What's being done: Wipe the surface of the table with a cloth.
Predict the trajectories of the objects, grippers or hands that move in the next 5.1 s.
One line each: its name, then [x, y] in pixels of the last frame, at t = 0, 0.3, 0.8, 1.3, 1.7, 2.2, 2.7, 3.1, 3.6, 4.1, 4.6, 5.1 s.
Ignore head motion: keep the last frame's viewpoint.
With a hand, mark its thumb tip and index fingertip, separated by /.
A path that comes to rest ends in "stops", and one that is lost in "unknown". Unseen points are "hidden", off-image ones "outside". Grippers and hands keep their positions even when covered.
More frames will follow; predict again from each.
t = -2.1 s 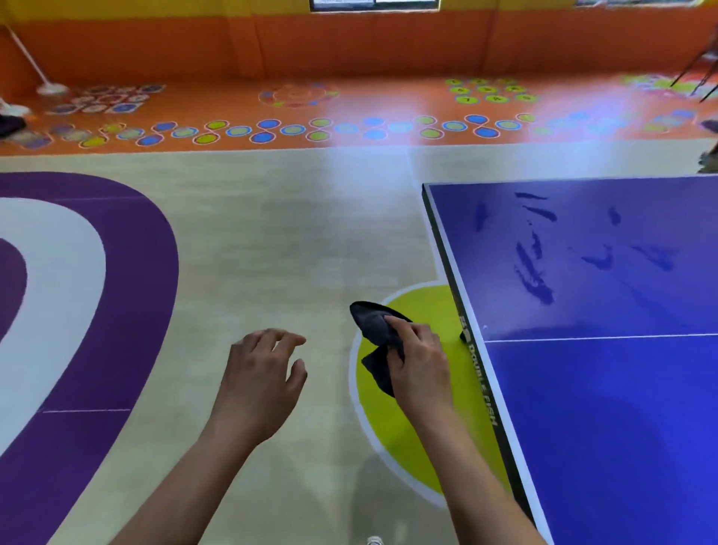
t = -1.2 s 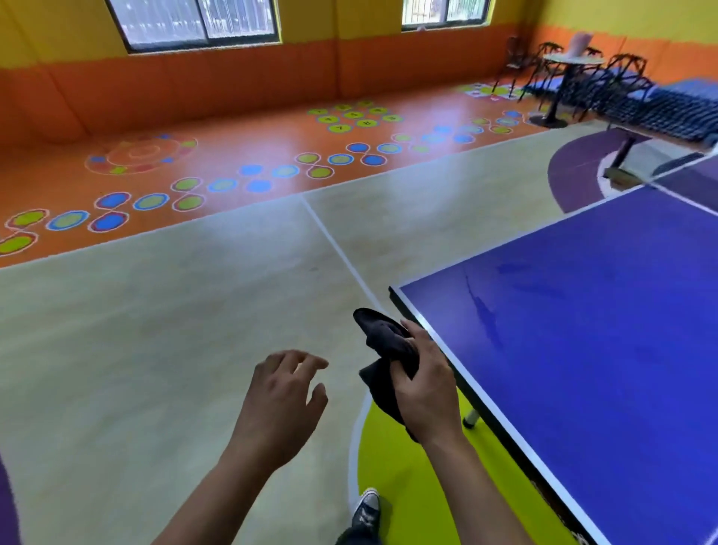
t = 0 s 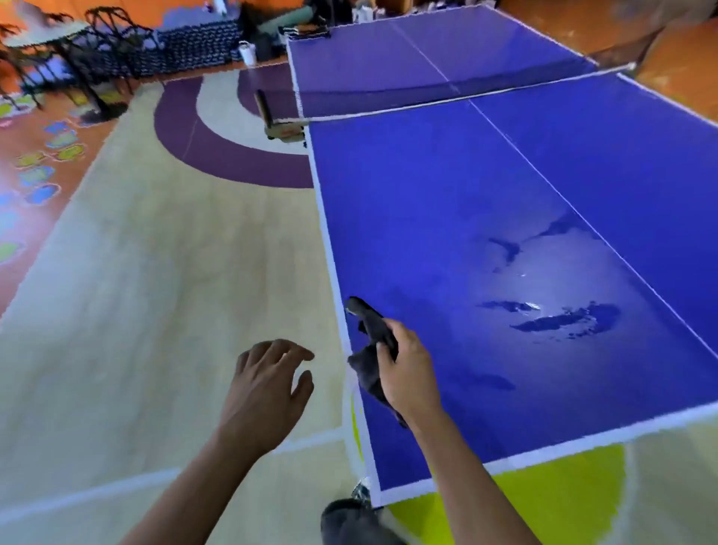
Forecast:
grey and yellow cloth: [375, 356] [418, 345] [463, 403] [411, 433] [403, 442] [441, 437] [540, 425] [666, 402] outside [606, 410] [473, 439] [395, 430]
left hand: [306, 374]/[311, 357] [374, 322]/[380, 315] [385, 360]/[398, 359] [379, 371]/[405, 365] [379, 373]/[404, 363] [401, 363]/[413, 361] [520, 354]/[547, 344] [527, 352]/[558, 342] [529, 352]/[558, 342] [532, 350]/[559, 341] [445, 358]/[471, 354] [365, 368]/[387, 369]
right hand: [383, 344]/[381, 322] [432, 334]/[429, 325] [465, 405]/[483, 392] [402, 417]/[430, 416] [397, 421]/[427, 433] [435, 421]/[467, 427] [532, 411]/[568, 417] [654, 385]/[692, 394] [710, 370]/outside [595, 392]/[631, 398] [469, 420]/[501, 428] [389, 408]/[418, 417]

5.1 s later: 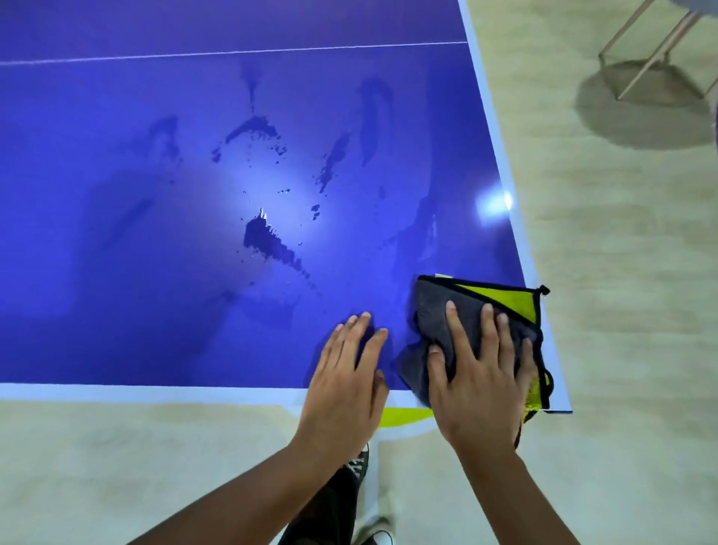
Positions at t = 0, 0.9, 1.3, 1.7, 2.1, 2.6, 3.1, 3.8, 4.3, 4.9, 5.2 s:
grey and yellow cloth: [475, 346] [430, 129] [422, 60] [418, 42] [388, 80] [373, 166] [364, 304] [338, 282] [337, 157] [348, 60] [339, 66]
left hand: [373, 371]/[379, 335] [317, 112]/[321, 99] [319, 109]/[321, 99] [318, 108]/[321, 98] [318, 113]/[322, 98] [292, 191]/[298, 172] [236, 382]/[232, 337] [230, 326]/[225, 293] [254, 162]/[259, 141] [264, 162]/[273, 153] [263, 162]/[272, 155]
right hand: [441, 348]/[458, 309] [405, 129]/[420, 105] [402, 61]/[413, 43] [402, 43]/[408, 26] [371, 80]/[374, 60] [350, 167]/[354, 142] [336, 309]/[342, 268] [304, 287]/[313, 247] [311, 154]/[320, 128] [327, 56]/[337, 40] [320, 65]/[327, 47]

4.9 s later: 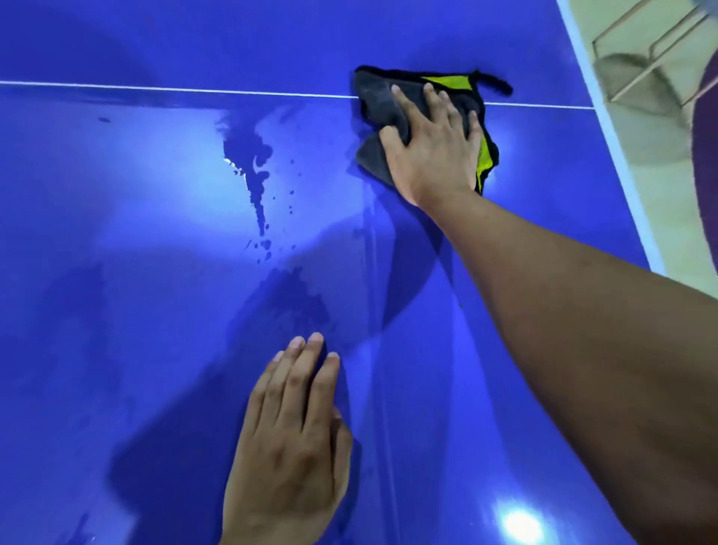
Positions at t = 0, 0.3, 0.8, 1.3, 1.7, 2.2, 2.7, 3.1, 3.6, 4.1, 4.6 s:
grey and yellow cloth: [424, 133] [411, 145] [382, 391] outside outside [263, 449] [267, 150] [271, 118] [185, 351] outside outside
left hand: [326, 404]/[327, 356] [324, 408]/[325, 359] [267, 505]/[277, 461] outside outside outside/[21, 501] [25, 456]/[32, 403] [30, 453]/[41, 401] outside/[21, 412] outside outside
right hand: [392, 127]/[400, 89] [379, 145]/[386, 104] [341, 410]/[341, 343] outside outside [210, 464]/[218, 388] [226, 152]/[240, 109] [230, 117]/[241, 78] [130, 373]/[147, 294] outside outside

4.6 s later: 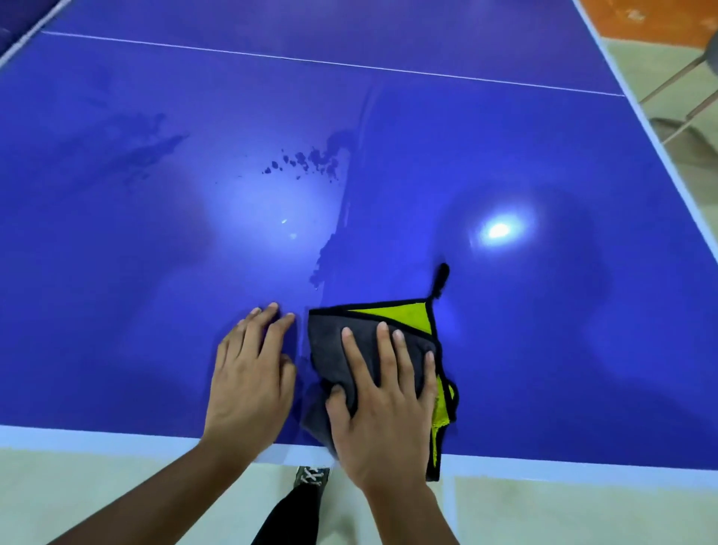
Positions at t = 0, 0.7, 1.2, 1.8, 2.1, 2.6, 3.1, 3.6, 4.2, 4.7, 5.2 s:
grey and yellow cloth: [378, 382] [404, 170] [411, 124] [503, 100] [611, 113] [548, 108] [385, 105] [611, 139] [583, 154] [386, 164] [599, 192]
left hand: [282, 357]/[286, 323] [328, 208]/[330, 190] [414, 209]/[424, 192] [455, 178]/[439, 159] [455, 180]/[439, 161] [442, 184]/[433, 166] [428, 210]/[419, 194] [432, 213]/[417, 191] [433, 207]/[422, 193] [416, 277]/[408, 254] [460, 296]/[448, 264]
right hand: [340, 386]/[353, 332] [380, 160]/[388, 137] [390, 115]/[393, 97] [488, 93]/[488, 76] [596, 104]/[600, 95] [527, 102]/[539, 88] [368, 104]/[367, 86] [597, 139]/[601, 121] [562, 152]/[568, 132] [372, 173]/[367, 146] [579, 191]/[583, 169]

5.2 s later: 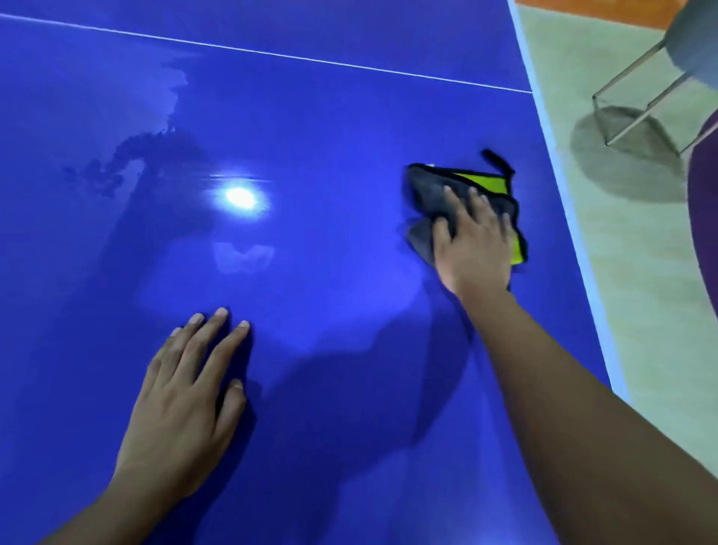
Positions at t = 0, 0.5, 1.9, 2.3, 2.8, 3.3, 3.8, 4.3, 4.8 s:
grey and yellow cloth: [467, 222] [546, 260] [471, 343] [587, 391] [391, 395] [102, 439] [457, 472] outside outside
left hand: [234, 380]/[240, 328] [232, 382]/[243, 331] outside/[265, 485] outside/[276, 484] outside outside outside outside outside
right hand: [441, 222]/[453, 191] [521, 256]/[531, 225] [447, 349]/[458, 305] [563, 391]/[577, 345] [356, 392]/[377, 345] [52, 468]/[72, 402] [430, 477]/[444, 423] outside/[563, 478] outside/[109, 494]

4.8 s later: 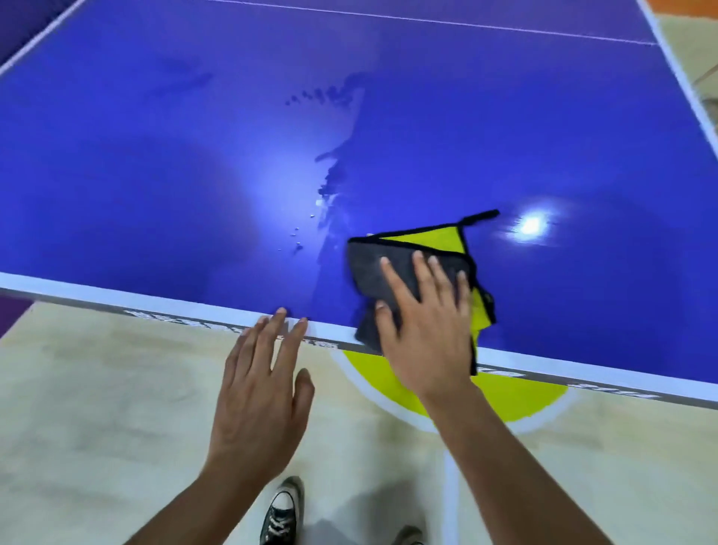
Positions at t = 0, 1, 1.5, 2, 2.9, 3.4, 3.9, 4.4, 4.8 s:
grey and yellow cloth: [418, 296] [325, 196] [368, 81] [379, 20] [316, 86] [253, 203] [214, 257] [225, 154] [284, 50]
left hand: [299, 372]/[298, 328] [215, 218]/[222, 198] [272, 74]/[272, 64] [275, 78]/[279, 64] [265, 69]/[268, 52] [176, 184]/[192, 161] [80, 230]/[106, 207] [150, 132]/[165, 119] [196, 108]/[209, 99]
right hand: [386, 301]/[391, 260] [297, 187]/[313, 155] [344, 69]/[357, 53] [358, 9]/outside [294, 81]/[304, 63] [221, 202]/[241, 173] [184, 255]/[205, 221] [201, 155]/[213, 127] [262, 44]/[276, 31]

